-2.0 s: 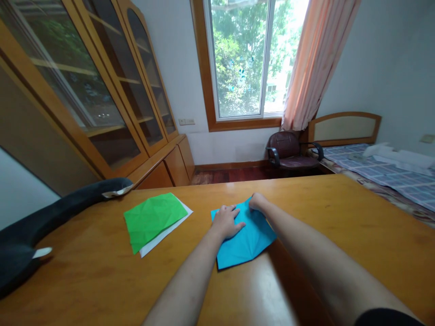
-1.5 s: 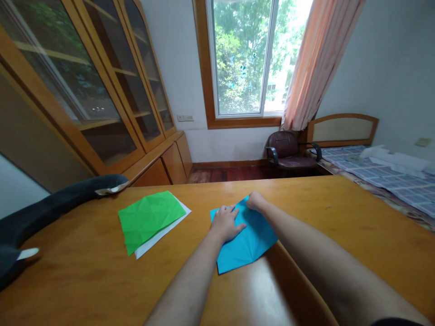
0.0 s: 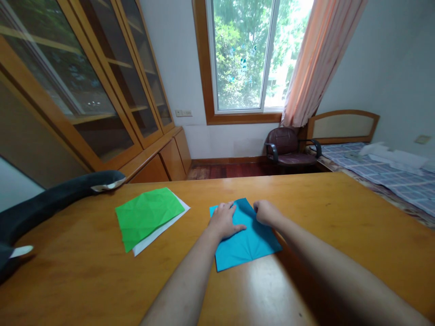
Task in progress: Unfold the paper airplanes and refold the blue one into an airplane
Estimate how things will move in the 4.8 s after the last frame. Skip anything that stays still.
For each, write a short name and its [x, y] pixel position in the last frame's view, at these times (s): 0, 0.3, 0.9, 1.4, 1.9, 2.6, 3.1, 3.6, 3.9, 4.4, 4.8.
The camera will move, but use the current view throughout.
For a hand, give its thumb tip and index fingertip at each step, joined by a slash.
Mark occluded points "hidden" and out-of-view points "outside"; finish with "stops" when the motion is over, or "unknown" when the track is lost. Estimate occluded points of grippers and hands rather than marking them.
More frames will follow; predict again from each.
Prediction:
left hand: [246, 228]/[237, 206] [244, 228]/[238, 206] [237, 219]/[236, 206] [235, 217]/[235, 204] [235, 218]/[235, 206] [236, 218]/[235, 206] [240, 222]/[235, 206] stops
right hand: [259, 217]/[255, 216] [247, 217]/[244, 208] [245, 215]/[238, 205] [247, 222]/[236, 211] [246, 227]/[236, 214] stops

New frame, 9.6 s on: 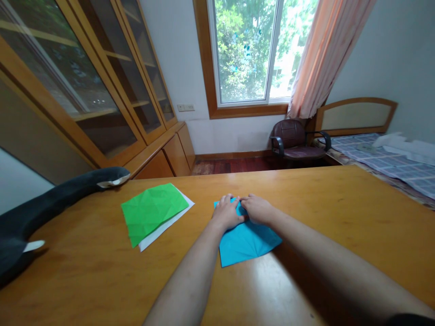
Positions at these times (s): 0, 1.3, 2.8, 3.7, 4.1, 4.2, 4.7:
left hand: [246, 218]/[240, 198] [249, 217]/[239, 197] [225, 202]/[214, 191] [220, 217]/[218, 197] [221, 213]/[225, 197] [223, 212]/[226, 195] [230, 211]/[234, 200]
right hand: [246, 212]/[242, 210] [271, 211]/[264, 210] [246, 210]/[240, 204] [243, 213]/[241, 204] stops

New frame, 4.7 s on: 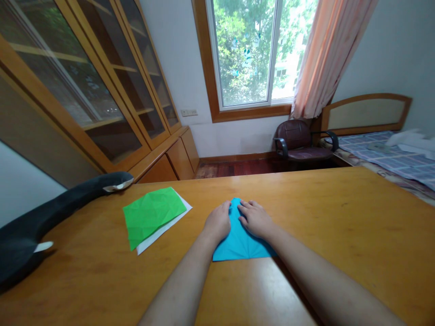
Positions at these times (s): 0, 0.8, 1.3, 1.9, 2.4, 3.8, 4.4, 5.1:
left hand: [228, 215]/[231, 204] [234, 218]/[237, 206] [237, 221]/[239, 209] [238, 222]/[239, 211] [238, 223]/[241, 213] [239, 222]/[241, 213] [239, 223]/[241, 214] [238, 209]/[241, 209]

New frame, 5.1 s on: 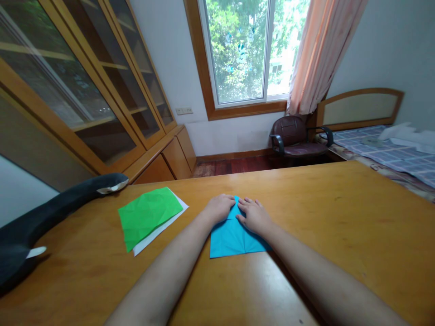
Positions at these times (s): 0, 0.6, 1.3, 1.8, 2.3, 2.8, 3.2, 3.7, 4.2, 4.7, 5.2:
left hand: [235, 207]/[237, 207] [235, 207]/[238, 202] [231, 207]/[237, 196] [229, 210]/[232, 202] [218, 226]/[219, 217] [207, 207]/[206, 212] [226, 216]/[223, 212] [223, 217]/[225, 205] [221, 214]/[226, 208] [220, 212]/[223, 211] [221, 212]/[224, 215]

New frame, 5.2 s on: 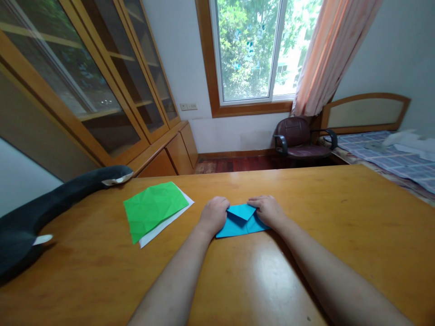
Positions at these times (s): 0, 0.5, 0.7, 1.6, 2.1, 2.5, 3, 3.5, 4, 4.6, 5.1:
left hand: [226, 209]/[229, 212] [235, 217]/[238, 207] [235, 223]/[239, 208] [231, 214]/[238, 209] [237, 210]/[236, 211] [233, 213]/[237, 213] [239, 226]/[240, 206] [253, 242]/[242, 206] [245, 223]/[242, 205] [250, 227]/[242, 205] [250, 226]/[242, 203]
right hand: [256, 207]/[245, 204] [254, 212]/[243, 206] [253, 213]/[244, 207] [252, 205]/[245, 200] [250, 207]/[243, 199] [255, 213]/[240, 209] [249, 218]/[238, 210] [244, 220]/[238, 206] stops

